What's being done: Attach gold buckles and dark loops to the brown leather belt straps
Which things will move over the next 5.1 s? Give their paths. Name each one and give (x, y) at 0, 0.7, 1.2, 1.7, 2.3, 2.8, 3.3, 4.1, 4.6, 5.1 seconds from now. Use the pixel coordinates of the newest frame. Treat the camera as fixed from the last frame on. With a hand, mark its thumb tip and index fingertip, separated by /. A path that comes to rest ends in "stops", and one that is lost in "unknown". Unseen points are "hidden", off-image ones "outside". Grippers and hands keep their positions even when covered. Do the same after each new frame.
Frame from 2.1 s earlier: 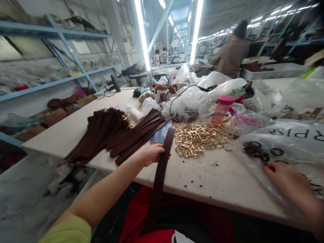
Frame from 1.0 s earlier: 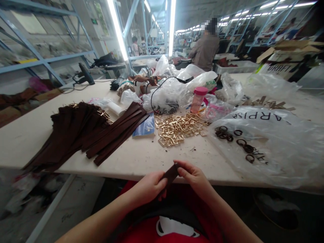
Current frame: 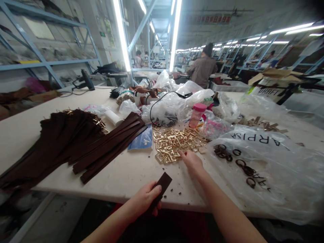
brown leather strap: (160, 188) (156, 186) (156, 180) (158, 176) (160, 199) (160, 203) (158, 204) (158, 211) (157, 210) (165, 210)
gold buckle: hidden (186, 161) (165, 196) (167, 188) (171, 188) (171, 192) (163, 200) (161, 209) (159, 207) (162, 208)
left hand: (162, 186)/(162, 192) (161, 189)/(158, 191) (163, 190)/(159, 183) (167, 183)/(160, 180) (162, 202)/(162, 208) (163, 209)/(165, 213) (164, 210)/(167, 210) (165, 211)/(167, 214) (165, 211)/(164, 212) (169, 214)/(167, 218)
right hand: (180, 151)/(183, 156) (186, 159)/(185, 160) (166, 190)/(163, 187) (170, 184)/(168, 182) (174, 185)/(169, 183) (174, 188)/(170, 185) (166, 197)/(164, 199) (167, 202)/(165, 203) (164, 200)/(163, 200) (168, 205)/(165, 205)

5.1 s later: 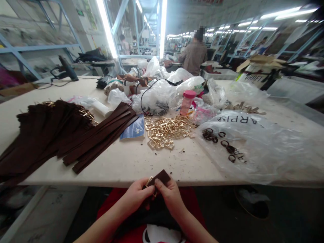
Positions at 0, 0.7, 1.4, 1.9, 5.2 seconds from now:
brown leather strap: (154, 185) (155, 186) (156, 182) (157, 173) hidden
gold buckle: (151, 184) (154, 192) (150, 183) (155, 178) hidden
left hand: (158, 187)/(156, 191) (159, 193)/(157, 197) (156, 185)/(152, 192) (161, 176)/(158, 177) unknown
right hand: (156, 180)/(154, 181) (158, 183)/(154, 185) (156, 193)/(153, 187) (179, 169)/(176, 164) (199, 102)/(171, 108)

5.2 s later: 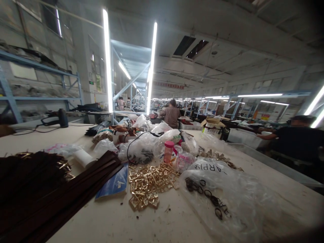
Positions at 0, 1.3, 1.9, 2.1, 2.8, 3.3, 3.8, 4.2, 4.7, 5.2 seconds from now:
brown leather strap: hidden outside outside outside outside (71, 191) (74, 188) (90, 232) (108, 236) (105, 239)
gold buckle: hidden hidden outside outside outside (118, 163) (118, 166) (140, 224) (146, 229) (152, 234)
dark leather loop: hidden hidden hidden hidden hidden (111, 166) (109, 169) (127, 219) hidden hidden
dark leather loop: hidden hidden hidden hidden hidden (115, 164) (114, 167) (132, 218) hidden hidden
right hand: (171, 162)/(154, 165) outside outside outside outside (134, 220)/(134, 215) (132, 220)/(131, 217) (145, 216)/(147, 214) (143, 239)/(144, 221) (145, 239)/(148, 221)

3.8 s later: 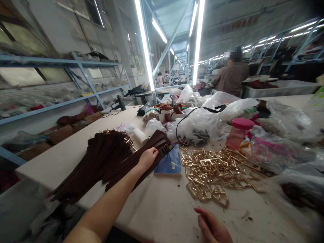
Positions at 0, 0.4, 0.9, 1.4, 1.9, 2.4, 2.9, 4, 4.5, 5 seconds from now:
brown leather strap: (136, 161) (155, 207) (174, 225) (171, 225) (166, 230) stops
gold buckle: (168, 145) (202, 212) (211, 221) (222, 232) outside stops
brown leather strap: hidden hidden hidden (140, 167) outside outside outside outside outside outside
dark leather loop: (160, 149) (191, 212) hidden hidden hidden hidden hidden hidden hidden hidden
dark leather loop: (165, 147) (196, 212) hidden hidden hidden hidden hidden hidden hidden hidden
left hand: (157, 152)/(158, 153) (178, 202)/(176, 205) (176, 180)/(174, 177) (149, 162)/(147, 161) outside outside outside outside outside outside
right hand: (198, 218)/(195, 210) (219, 225)/(221, 221) outside/(217, 228) outside/(222, 229) (235, 231)/(220, 214) outside outside outside outside (228, 207)/(228, 199)

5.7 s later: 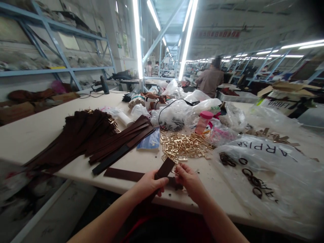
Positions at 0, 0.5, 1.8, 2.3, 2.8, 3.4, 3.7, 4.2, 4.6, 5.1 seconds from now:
brown leather strap: (158, 178) (162, 187) (168, 193) (165, 194) (162, 193) (162, 196) (162, 196) (163, 201) (165, 205) (166, 203)
gold buckle: (176, 169) (173, 193) (176, 187) (171, 189) (168, 189) (168, 191) (168, 191) (168, 196) stops
left hand: (170, 180)/(167, 180) (171, 193)/(170, 194) (173, 197)/(173, 203) (174, 199)/(173, 201) (170, 194)/(169, 204) (174, 200)/(173, 207) (173, 200)/(171, 208) (172, 202)/(172, 209) (172, 203)/(171, 208) (173, 207)/(171, 209)
right hand: (177, 166)/(176, 170) (170, 190)/(168, 183) (179, 189)/(175, 180) (175, 187)/(175, 185) (172, 195)/(171, 188) (173, 193)/(171, 191) (173, 196)/(171, 192) (173, 195)/(170, 193) (174, 201)/(169, 194) (174, 196)/(175, 201)

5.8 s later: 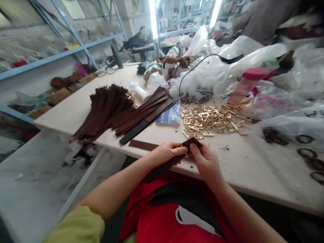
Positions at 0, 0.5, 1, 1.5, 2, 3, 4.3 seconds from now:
brown leather strap: (172, 161) (185, 156) (192, 157) (201, 159) (209, 153) (196, 173) (189, 177)
gold buckle: (184, 150) (187, 148) (196, 154) (204, 157) (213, 150) (200, 171) (218, 168)
dark leather loop: hidden hidden hidden (321, 140) (229, 143) (200, 162) (201, 165)
left hand: (190, 148)/(185, 155) (190, 152)/(185, 150) (202, 158)/(195, 160) (215, 158)/(201, 162) (217, 151)/(213, 156) (203, 173)/(203, 158) (202, 169)/(201, 173)
right hand: (191, 145)/(188, 147) (191, 153)/(189, 149) (232, 157)/(230, 154) (321, 143)/(318, 145) (235, 144)/(227, 145) (204, 169)/(202, 163) (204, 163)/(200, 164)

